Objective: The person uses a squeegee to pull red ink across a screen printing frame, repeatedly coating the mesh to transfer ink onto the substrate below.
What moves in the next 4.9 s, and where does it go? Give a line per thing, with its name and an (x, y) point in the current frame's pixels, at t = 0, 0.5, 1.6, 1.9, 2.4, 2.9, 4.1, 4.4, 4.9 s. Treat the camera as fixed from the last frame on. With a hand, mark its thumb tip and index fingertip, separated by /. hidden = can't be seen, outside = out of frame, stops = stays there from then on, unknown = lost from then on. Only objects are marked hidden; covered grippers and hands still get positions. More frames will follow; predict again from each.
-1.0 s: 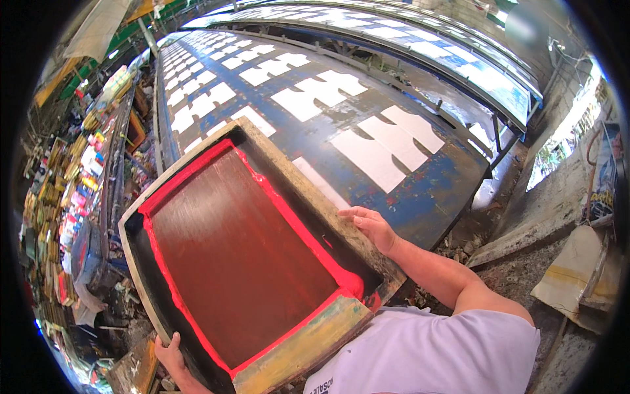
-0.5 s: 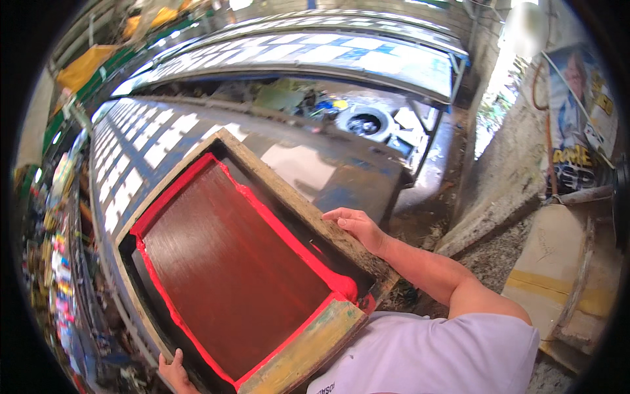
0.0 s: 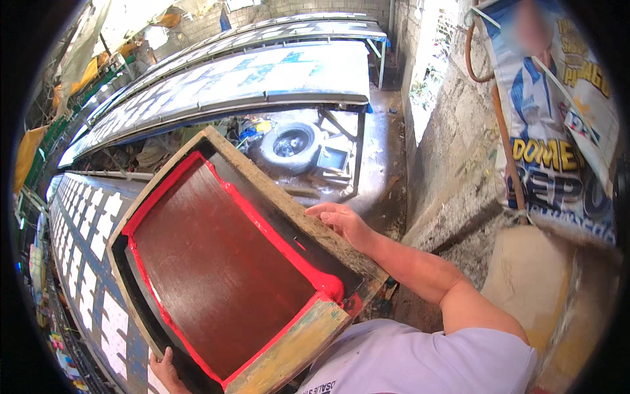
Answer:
wooden screen printing frame with red mesh: (224, 264) (239, 202) (265, 253) (254, 281) (212, 302) (197, 294) (215, 299) (206, 287) (202, 277)
wooden squeegee: (290, 348) (302, 275) (341, 171) (312, 185) (243, 213) (227, 208) (218, 200) (221, 201) (217, 206)
left hand: (168, 349)/(162, 344) (183, 302)/(177, 300) (393, 343)/(391, 354) (398, 340)/(399, 350) (330, 326)/(335, 334) (308, 311)/(312, 318) (294, 292)/(304, 297) (286, 293)/(300, 301) (278, 292)/(293, 307)
right hand: (320, 217)/(305, 214) (324, 150)/(313, 154) (235, 165)/(232, 178) (201, 193)/(201, 209) (165, 242)/(160, 254) (160, 236)/(159, 249) (178, 213)/(162, 222) (213, 192)/(215, 203) (212, 201)/(217, 212)

